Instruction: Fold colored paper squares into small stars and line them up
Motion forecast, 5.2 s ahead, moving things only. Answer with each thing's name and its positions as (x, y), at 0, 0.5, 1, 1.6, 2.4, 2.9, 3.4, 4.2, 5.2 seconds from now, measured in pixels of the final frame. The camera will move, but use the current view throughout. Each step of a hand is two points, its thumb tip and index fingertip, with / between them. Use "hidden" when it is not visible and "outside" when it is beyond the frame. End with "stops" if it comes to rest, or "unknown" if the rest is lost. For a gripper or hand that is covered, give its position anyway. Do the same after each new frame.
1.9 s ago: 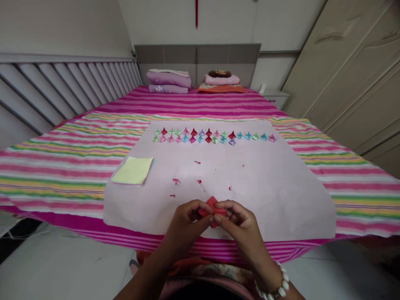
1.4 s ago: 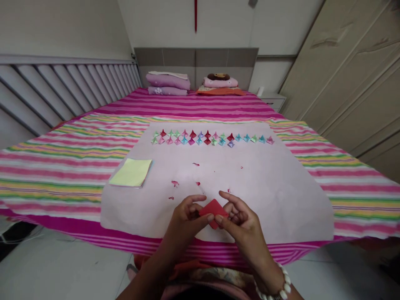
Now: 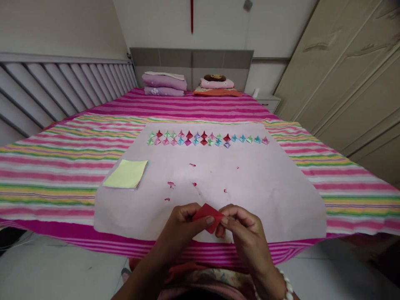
red origami paper: (209, 216) (208, 216) (213, 209) (211, 206) (208, 209) (209, 218) (212, 219) (210, 216) (210, 211)
left hand: (215, 217)/(215, 225) (214, 217)/(211, 228) (209, 207)/(202, 219) (210, 210)/(209, 214) (204, 211)/(205, 213) (205, 214)/(210, 211) (209, 218)/(204, 220) (213, 218)/(207, 218) (207, 208)/(211, 213)
right hand: (221, 215)/(219, 220) (217, 217)/(218, 220) (221, 209)/(222, 216) (226, 208)/(217, 200) (211, 213)/(215, 217) (215, 216)/(216, 213) (216, 219)/(214, 211) (212, 218)/(214, 219) (220, 206)/(214, 208)

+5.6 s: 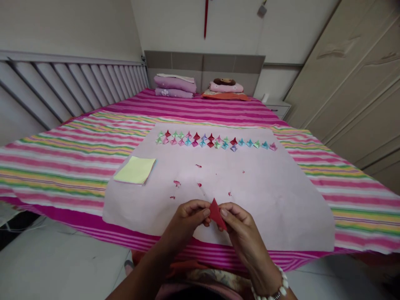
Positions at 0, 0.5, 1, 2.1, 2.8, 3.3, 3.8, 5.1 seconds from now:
left hand: (211, 210)/(213, 210) (218, 216)/(216, 203) (215, 215)/(214, 199) (215, 210)/(217, 213) (215, 210)/(213, 215) (218, 207)/(214, 208) (217, 209)/(214, 205) (216, 212)/(216, 209)
right hand: (220, 209)/(217, 211) (216, 211)/(214, 210) (223, 213)/(216, 212) (217, 211)/(219, 215) (218, 208)/(220, 220) (218, 204)/(218, 207) (218, 210)/(221, 205) (216, 212)/(219, 211)

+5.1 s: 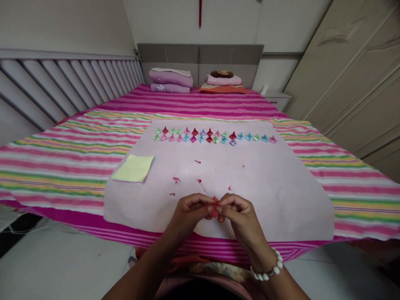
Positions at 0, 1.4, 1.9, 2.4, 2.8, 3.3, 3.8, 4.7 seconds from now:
left hand: (215, 208)/(216, 205) (213, 204)/(208, 195) (209, 198)/(204, 192) (213, 207)/(214, 205) (209, 199)/(211, 199) (213, 206)/(211, 207) (212, 208)/(213, 209) (217, 211)/(218, 209)
right hand: (216, 208)/(219, 207) (215, 207)/(217, 205) (217, 203)/(218, 188) (218, 211)/(214, 197) (216, 207)/(219, 207) stops

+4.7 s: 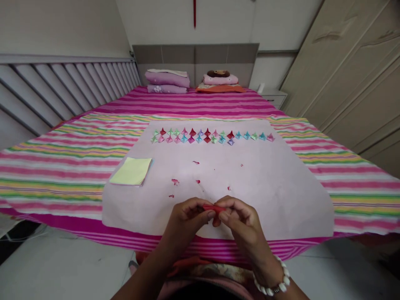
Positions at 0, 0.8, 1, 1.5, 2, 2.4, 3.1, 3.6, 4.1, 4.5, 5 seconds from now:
red origami paper: (215, 209) (215, 214) (214, 214) (209, 214) (209, 211) (209, 210) (215, 185) (214, 177) stops
left hand: (216, 212)/(217, 210) (212, 217)/(220, 206) (210, 214)/(219, 207) (210, 215)/(216, 210) (212, 211)/(212, 219) (209, 200)/(205, 211) (209, 187)/(210, 187) (210, 178)/(212, 181) (210, 180)/(211, 184) (206, 178)/(208, 179) (209, 180)/(208, 181)
right hand: (221, 212)/(218, 208) (219, 210)/(220, 206) (219, 210)/(219, 206) (214, 214)/(217, 210) (213, 216)/(217, 214) (210, 208)/(213, 212) (217, 185)/(219, 192) (217, 174)/(217, 178) (215, 180)/(213, 182) stops

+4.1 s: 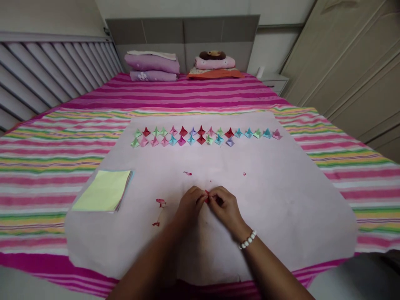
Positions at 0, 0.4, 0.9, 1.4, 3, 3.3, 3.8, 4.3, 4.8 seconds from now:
red origami paper: (208, 196) (207, 197) (207, 195) (207, 196) (238, 142) stops
left hand: (205, 196)/(207, 202) (201, 194)/(203, 195) (204, 195)/(203, 197) (199, 199)/(207, 195) (188, 212)/(191, 210) (163, 210)/(169, 207) (118, 189)/(113, 186) (127, 187)/(115, 188) (120, 186)/(115, 187)
right hand: (211, 197)/(209, 200) (215, 197)/(213, 200) (212, 197)/(212, 200) (217, 198)/(213, 201) (241, 141)/(240, 145) (235, 152)/(236, 151) (208, 193)/(210, 186) stops

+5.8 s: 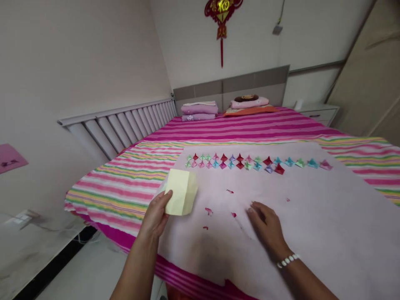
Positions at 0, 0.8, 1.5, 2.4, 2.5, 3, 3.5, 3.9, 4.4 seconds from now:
pale yellow paper sheet: (179, 192) (275, 247) (288, 265) (296, 294) (290, 288) (298, 290) outside outside outside
left hand: (174, 191)/(177, 191) (251, 234)/(244, 211) (254, 231)/(253, 224) (282, 263)/(282, 251) (282, 264)/(285, 257) (292, 274)/(290, 274) (292, 283)/(268, 263) (294, 289)/(282, 253) (294, 284)/(288, 282)
right hand: (250, 209)/(250, 206) (272, 234)/(268, 231) (299, 254)/(292, 245) outside/(307, 294) outside (310, 296)/(306, 256) (311, 285)/(302, 270) (312, 280)/(302, 265) (304, 281)/(303, 250)

